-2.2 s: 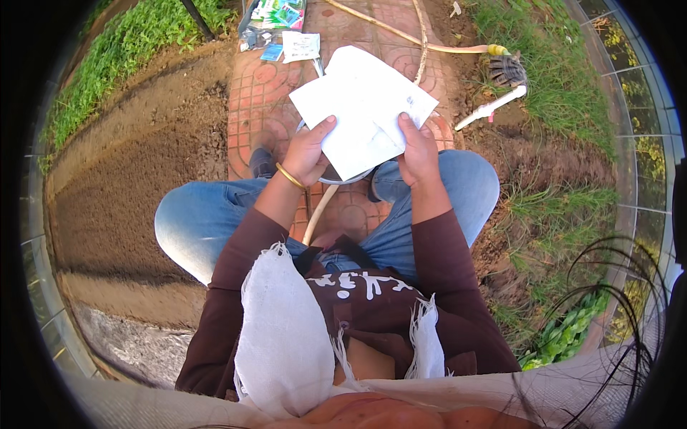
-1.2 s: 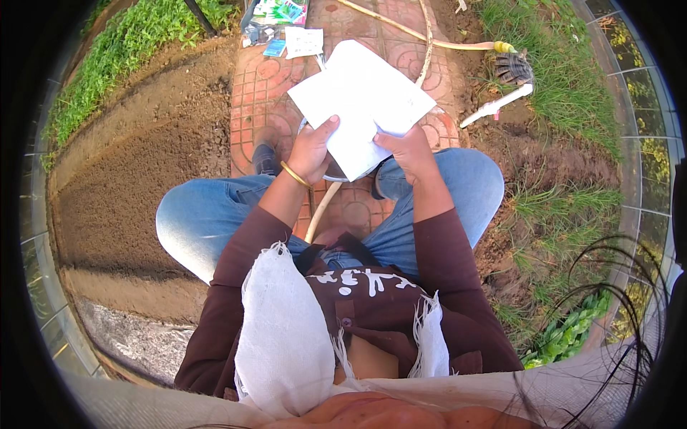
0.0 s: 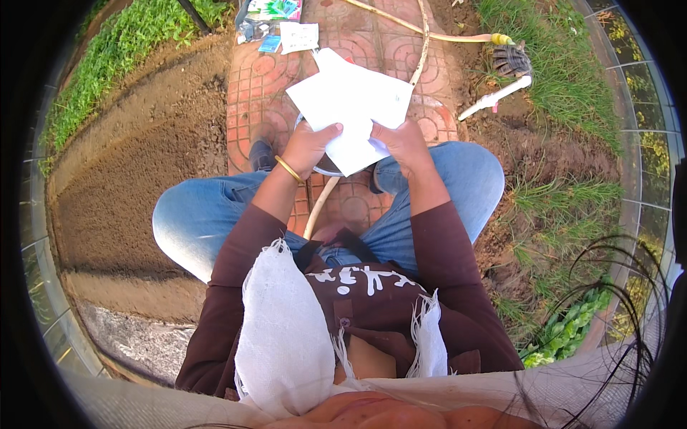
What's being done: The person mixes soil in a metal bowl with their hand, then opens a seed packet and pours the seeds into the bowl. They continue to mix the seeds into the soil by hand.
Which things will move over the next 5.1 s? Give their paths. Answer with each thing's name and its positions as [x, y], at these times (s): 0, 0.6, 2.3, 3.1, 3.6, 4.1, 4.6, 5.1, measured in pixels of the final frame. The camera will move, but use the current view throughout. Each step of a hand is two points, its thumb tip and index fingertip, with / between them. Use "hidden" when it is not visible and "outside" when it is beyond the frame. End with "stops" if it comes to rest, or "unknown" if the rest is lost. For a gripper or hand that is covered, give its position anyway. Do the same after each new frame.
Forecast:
white seed packet with red print: [350, 108] [362, 123] [373, 155] [393, 84] [405, 34] [295, 89] [281, 69] [266, 80]
small pile of grey-green seeds: hidden hidden hidden [308, 146] [311, 140] [213, 87] [225, 78] [292, 112]
left hand: [341, 124]/[341, 114] [350, 138]/[354, 136] [355, 150]/[362, 153] [296, 116]/[323, 106] [299, 114]/[324, 107] [197, 70]/[208, 58] [195, 59]/[235, 38] [251, 87]/[302, 63]
right hand: [367, 122]/[370, 115] [374, 122]/[386, 123] [384, 117]/[376, 118] [434, 87]/[423, 79] [447, 39]/[440, 33] [317, 91]/[317, 88] [289, 77]/[287, 78] [305, 109]/[299, 98]

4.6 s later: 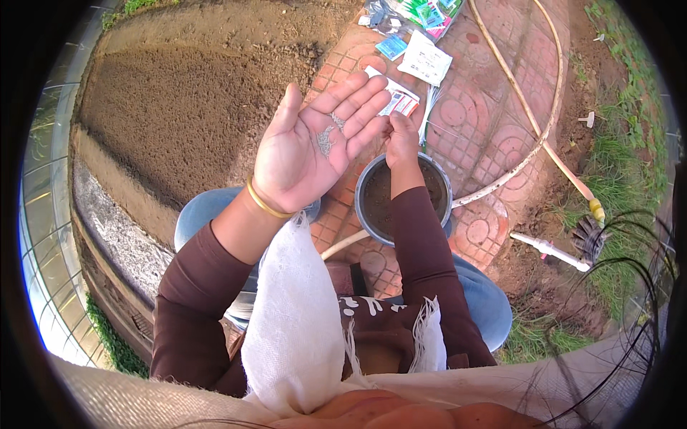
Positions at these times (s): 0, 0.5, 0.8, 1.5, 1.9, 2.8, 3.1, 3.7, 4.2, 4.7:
white seed packet with red print: [393, 97] [378, 133] stops
small pile of grey-green seeds: [326, 137] [381, 235] [377, 210] [366, 149] [365, 153] [356, 213] [352, 178] [356, 187] stops
left hand: [296, 79]/[369, 76] [353, 181]/[428, 192] [383, 222]/[434, 236] [362, 101]/[417, 120] [371, 114]/[411, 130] [362, 177]/[409, 194] [348, 138]/[403, 146] [359, 143]/[413, 152] unknown
right hand: [395, 113]/[393, 112] [396, 257]/[398, 247] [390, 277]/[392, 272] [438, 222]/[443, 219] [431, 204]/[431, 209] [461, 238]/[459, 243] [430, 229]/[433, 228] [477, 205]/[481, 206] [476, 223]/[484, 222] [481, 219]/[488, 222]

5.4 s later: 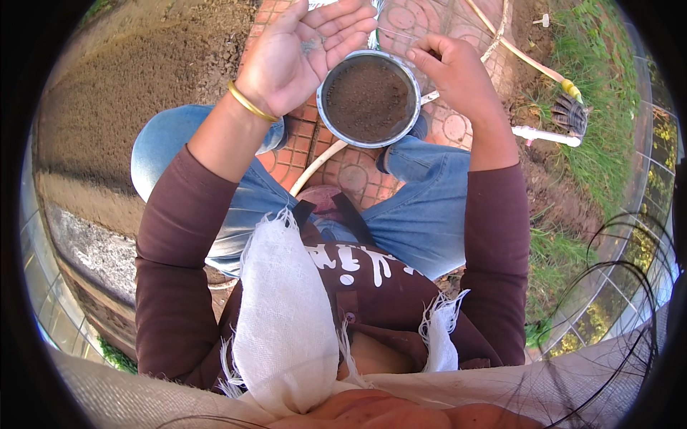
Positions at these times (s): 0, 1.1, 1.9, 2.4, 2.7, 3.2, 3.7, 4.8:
right hand: [412, 55]/[415, 54] [428, 90]/[434, 91] [440, 71]/[451, 75] [425, 87]/[430, 89] [418, 97]/[428, 99] [421, 93]/[433, 98] [427, 81]/[434, 83] [428, 82]/[440, 88]

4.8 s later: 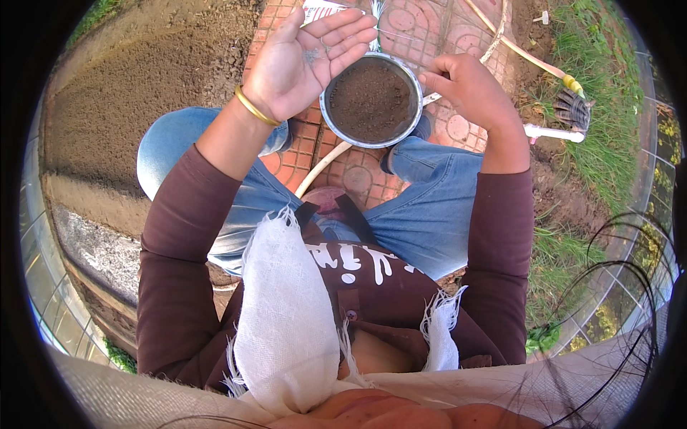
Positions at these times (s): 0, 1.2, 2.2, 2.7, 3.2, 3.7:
small pile of grey-green seeds: [311, 56] [311, 59] [370, 82] hidden hidden hidden
left hand: [303, 4]/[361, 16] [321, 23]/[355, 31] [365, 34]/[414, 57] [373, 91]/[381, 85] [395, 71]/[400, 72] [385, 61]/[383, 67]
right hand: [424, 78]/[437, 84] [423, 82]/[430, 77] [401, 79]/[406, 76] [445, 56]/[448, 56] [454, 62]/[452, 64] [463, 72]/[464, 72]

